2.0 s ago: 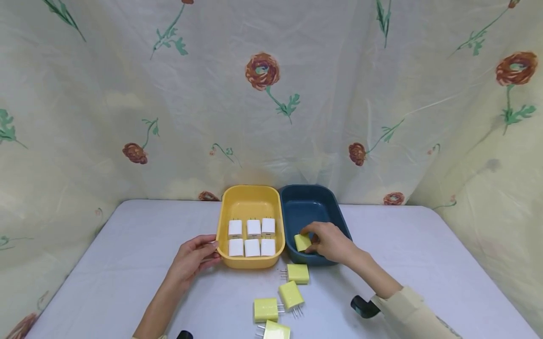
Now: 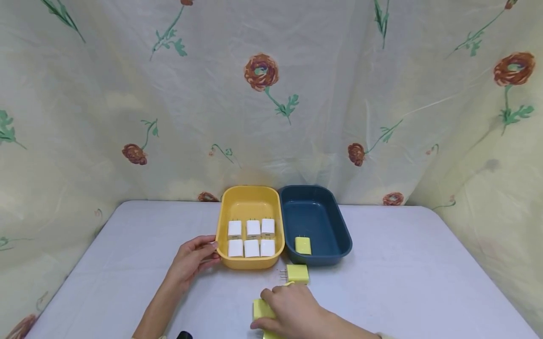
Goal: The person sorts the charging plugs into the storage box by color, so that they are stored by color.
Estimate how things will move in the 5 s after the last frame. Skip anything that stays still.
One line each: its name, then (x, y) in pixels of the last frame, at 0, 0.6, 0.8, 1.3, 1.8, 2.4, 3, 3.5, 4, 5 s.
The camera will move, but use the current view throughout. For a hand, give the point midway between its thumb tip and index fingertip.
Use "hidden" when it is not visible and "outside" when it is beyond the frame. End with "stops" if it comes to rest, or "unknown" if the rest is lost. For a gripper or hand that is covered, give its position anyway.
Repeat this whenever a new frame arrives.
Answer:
yellow charging plug: (262, 310) (253, 308) (250, 308) (248, 307) (252, 307) (288, 289) (312, 267) (325, 247) (325, 238) (320, 242)
right hand: (264, 305) (255, 306) (254, 306) (251, 306) (256, 298) (290, 278) (315, 263) (328, 242) (328, 234) (324, 238)

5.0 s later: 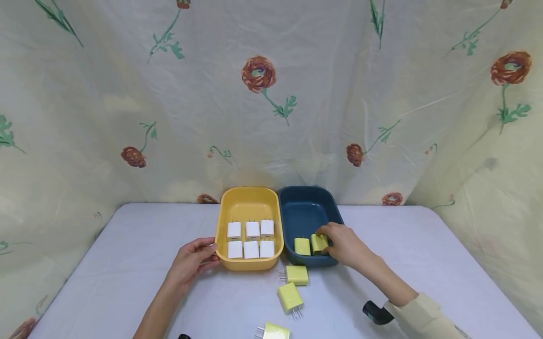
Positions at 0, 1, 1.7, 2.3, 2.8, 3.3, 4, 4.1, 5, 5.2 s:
yellow charging plug: (277, 332) (277, 332) (277, 332) (279, 335) (277, 337) (283, 334) (318, 305) (321, 300) (336, 240) (335, 236)
right hand: (323, 239) (312, 237) (286, 297) (277, 337) (278, 335) (287, 330) (317, 299) (320, 294) (334, 237) (334, 232)

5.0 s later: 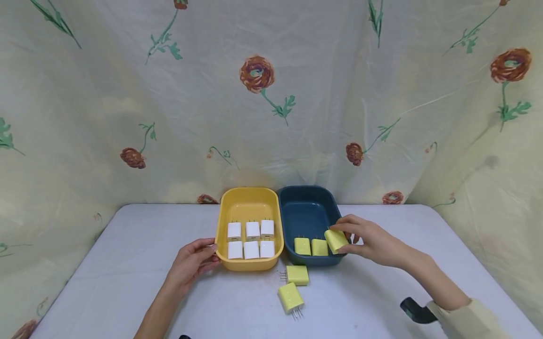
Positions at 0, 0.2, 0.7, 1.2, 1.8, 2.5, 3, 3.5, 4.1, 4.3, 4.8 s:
yellow charging plug: (336, 240) (335, 236) (334, 228) (330, 224) (328, 221) (324, 229) stops
right hand: (334, 237) (334, 232) (333, 224) (329, 220) (329, 217) (328, 224) (306, 255) (290, 291) (293, 295) (294, 295) (293, 285)

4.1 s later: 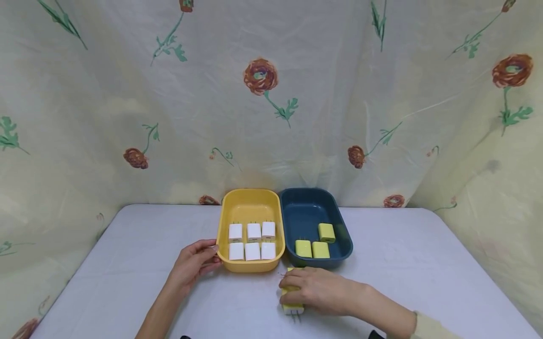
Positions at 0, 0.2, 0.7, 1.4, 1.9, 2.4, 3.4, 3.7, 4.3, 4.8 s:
yellow charging plug: (293, 301) (293, 300) (294, 293) (301, 278) (308, 274) (308, 271) (307, 262) (309, 258) (315, 247) (320, 231)
right hand: (294, 297) (295, 297) (294, 287) (300, 271) (305, 260) (304, 254) (315, 244) (315, 243) (317, 241) (323, 225)

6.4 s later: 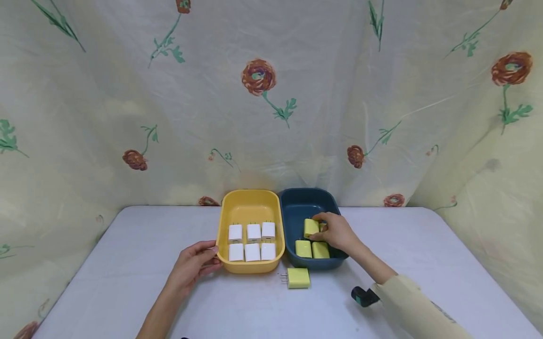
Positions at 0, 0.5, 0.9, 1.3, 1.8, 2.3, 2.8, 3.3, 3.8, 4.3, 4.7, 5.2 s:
yellow charging plug: (298, 278) (298, 278) (298, 278) (298, 278) (296, 279) (299, 286) (311, 246) (314, 244) (309, 245) (310, 240) (312, 236) (312, 229)
right hand: (315, 225) (317, 224) (316, 225) (305, 250) (295, 273) (297, 276) (307, 241) (310, 234) (309, 237) (314, 233) (316, 230) (318, 224)

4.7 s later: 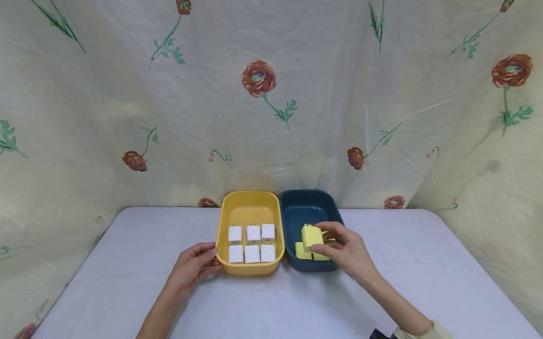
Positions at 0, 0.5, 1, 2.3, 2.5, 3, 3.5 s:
yellow charging plug: (312, 237) (312, 230) (310, 225) (295, 226) stops
right hand: (316, 232) (318, 226) (314, 221) (298, 220) (299, 221) (307, 219) (317, 230)

